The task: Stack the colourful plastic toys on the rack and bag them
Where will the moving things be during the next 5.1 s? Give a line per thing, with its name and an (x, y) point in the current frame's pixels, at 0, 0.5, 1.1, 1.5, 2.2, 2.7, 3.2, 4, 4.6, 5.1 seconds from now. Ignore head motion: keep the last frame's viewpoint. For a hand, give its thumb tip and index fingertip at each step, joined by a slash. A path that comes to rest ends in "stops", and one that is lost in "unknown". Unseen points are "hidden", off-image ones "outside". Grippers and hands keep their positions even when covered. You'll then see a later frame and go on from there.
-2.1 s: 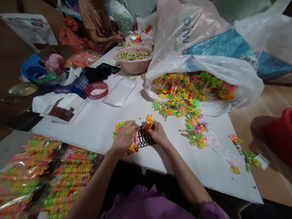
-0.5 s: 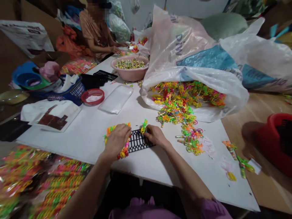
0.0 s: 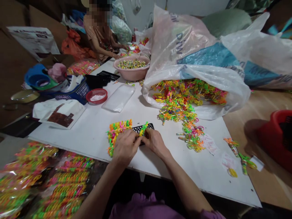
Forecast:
black plastic rack with toys: (131, 137) (132, 137) (133, 139) (134, 140) (132, 142) (128, 144) (128, 144) (129, 144) (131, 146) (133, 143)
green and yellow plastic toy: (143, 129) (140, 137) (134, 140) hidden hidden hidden hidden hidden hidden hidden
pink, green and yellow plastic toy: hidden hidden hidden hidden (169, 124) (144, 133) (136, 135) (140, 133) (135, 136) hidden
orange and green plastic toy: hidden hidden hidden (163, 116) (153, 122) (153, 122) (153, 122) (153, 122) (153, 122) (147, 127)
left hand: (141, 137)/(139, 138) (128, 144)/(131, 140) (135, 147)/(138, 147) (133, 151)/(136, 148) (131, 153)/(134, 148) (129, 154)/(132, 150) (141, 137)/(139, 133) (131, 135)/(135, 134) (135, 135)/(136, 134) (135, 132)/(136, 132)
right hand: (143, 136)/(144, 137) (137, 143)/(135, 142) (137, 149)/(136, 149) (167, 123)/(167, 122) (170, 121)/(169, 125) (146, 138)/(145, 136) (140, 147)/(138, 144) (135, 137)/(135, 136) (137, 137)/(135, 137) (150, 130)/(152, 130)

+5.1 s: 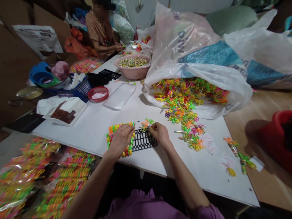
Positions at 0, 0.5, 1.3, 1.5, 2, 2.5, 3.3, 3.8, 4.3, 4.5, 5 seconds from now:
black plastic rack with toys: (132, 140) (131, 136) (130, 138) (130, 139) (133, 139) (130, 142) (129, 146) (128, 145) (127, 143) (128, 141) (130, 142)
orange and green plastic toy: (147, 125) (144, 131) (139, 143) (136, 144) hidden hidden hidden hidden hidden hidden hidden
blue and yellow plastic toy: hidden hidden hidden hidden hidden (173, 109) (146, 130) (134, 134) (136, 128) stops
pink and green plastic toy: hidden hidden hidden hidden hidden hidden hidden hidden hidden (165, 106) (156, 123)
left hand: (134, 129)/(135, 130) (149, 134)/(148, 128) (135, 148)/(137, 142) (137, 149)/(138, 143) (134, 138)/(136, 132) (132, 135)/(133, 133) (130, 136)/(135, 134) (136, 139)/(136, 130) (134, 134)/(137, 133) stops
right hand: (149, 128)/(151, 128) (142, 143)/(146, 142) (138, 147)/(135, 145) (137, 149)/(135, 147) (161, 120)/(157, 117) (176, 114)/(176, 112) (141, 136)/(140, 135) (138, 140)/(135, 137) (139, 137)/(136, 135) (160, 117)/(156, 114) (164, 126)/(160, 124)

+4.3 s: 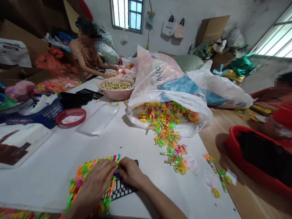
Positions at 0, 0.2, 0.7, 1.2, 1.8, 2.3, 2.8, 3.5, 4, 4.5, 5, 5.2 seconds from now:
black plastic rack with toys: (106, 182) (107, 181) (109, 180) (109, 180) (108, 178) (109, 177) (110, 177) (111, 177) (106, 182) (107, 178) (109, 180) (109, 182)
pink and green plastic toy: hidden (149, 129) (141, 148) (140, 150) (128, 174) (119, 174) hidden hidden hidden hidden hidden hidden
yellow, green and orange plastic toy: hidden hidden (145, 135) (145, 135) (145, 135) (145, 135) (141, 125) (140, 147) (126, 161) (122, 162) hidden hidden
left hand: (116, 169)/(119, 166) (116, 168)/(119, 166) (117, 165)/(117, 164) (116, 163)/(117, 165) (113, 176)/(118, 169) (121, 188)/(124, 181) (119, 162)/(118, 160) (119, 163)/(120, 161) (117, 163)/(122, 161) (125, 164)/(124, 159) (124, 169)/(124, 167) (124, 169)/(124, 168)
right hand: (121, 170)/(118, 168) (145, 142)/(141, 138) (149, 152)/(146, 149) (143, 157)/(145, 156) (122, 180)/(123, 178) (121, 186)/(119, 183) (142, 134)/(140, 133) (142, 151)/(144, 152) (126, 166)/(123, 163) (123, 166)/(120, 162) (160, 143)/(156, 140) (162, 143)/(160, 142)

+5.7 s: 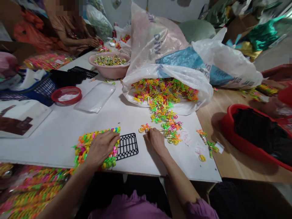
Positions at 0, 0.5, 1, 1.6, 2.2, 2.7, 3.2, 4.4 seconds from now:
orange, pink and yellow plastic toy: (145, 128) (138, 133) (129, 138) (125, 143) hidden hidden hidden hidden
green plastic toy bicycle: hidden hidden hidden hidden hidden (162, 126) (146, 134) (128, 136)
left hand: (120, 137)/(120, 137) (118, 130)/(118, 130) (127, 146)/(123, 144) (119, 152)/(121, 145) (122, 153)/(125, 151) (116, 138)/(115, 139) (112, 143)/(111, 137) (130, 142)/(131, 139)

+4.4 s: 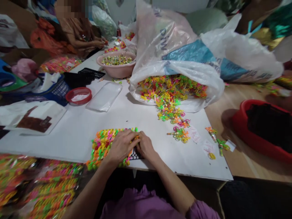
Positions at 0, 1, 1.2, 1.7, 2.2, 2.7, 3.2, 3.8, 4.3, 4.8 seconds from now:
black plastic rack with toys: (118, 147) (112, 146) (110, 146) (110, 145) (111, 142) (109, 142) (109, 144) (114, 151) (114, 152) (116, 145)
green toy with yellow wheels: hidden (150, 125) (148, 127) (143, 126) (141, 134) (127, 149) hidden hidden hidden hidden
left hand: (138, 139)/(139, 136) (129, 135)/(128, 137) (127, 134)/(126, 136) (126, 131)/(126, 133) (122, 135)/(125, 132) (125, 153)/(128, 146) (126, 151)/(129, 147) (121, 140)/(120, 138) (122, 141)/(124, 141) (132, 139)/(134, 137)
right hand: (137, 141)/(135, 138) (155, 123)/(152, 122) (155, 123)/(153, 123) (152, 127)/(151, 126) (136, 142)/(137, 140) (129, 151)/(126, 149) (128, 151)/(127, 149) (135, 147)/(133, 144) (126, 140)/(125, 141) (166, 104)/(165, 102)

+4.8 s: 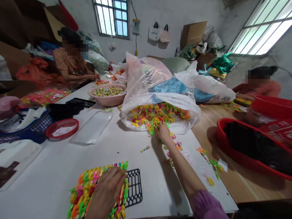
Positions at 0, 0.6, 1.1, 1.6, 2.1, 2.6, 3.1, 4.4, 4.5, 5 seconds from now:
black plastic rack with toys: (107, 190) (102, 194) (102, 193) (105, 191) (106, 189) (105, 191) (101, 188) (101, 183) (100, 182) (100, 188)
yellow toy with red wheels: hidden (162, 124) (145, 166) (139, 162) (136, 166) (135, 163) (126, 167) hidden hidden hidden
green and red plastic toy: hidden hidden hidden hidden hidden hidden hidden (150, 137) (148, 140) (132, 170)
left hand: (126, 177)/(128, 174) (68, 184)/(71, 179) (124, 170)/(125, 169) (129, 166)/(126, 156) (144, 169)/(140, 168) (123, 169)/(126, 166) (128, 171)/(126, 165) (122, 165)/(122, 165) (121, 162)/(121, 162) (118, 163)/(120, 160)
right hand: (157, 129)/(156, 127) (158, 127)/(158, 125) (149, 173)/(150, 171) (140, 170)/(144, 170) (133, 183)/(138, 181) (129, 170)/(128, 167) (127, 174)/(124, 170) (149, 141)/(149, 142) (147, 146)/(148, 147) (129, 175)/(132, 174)

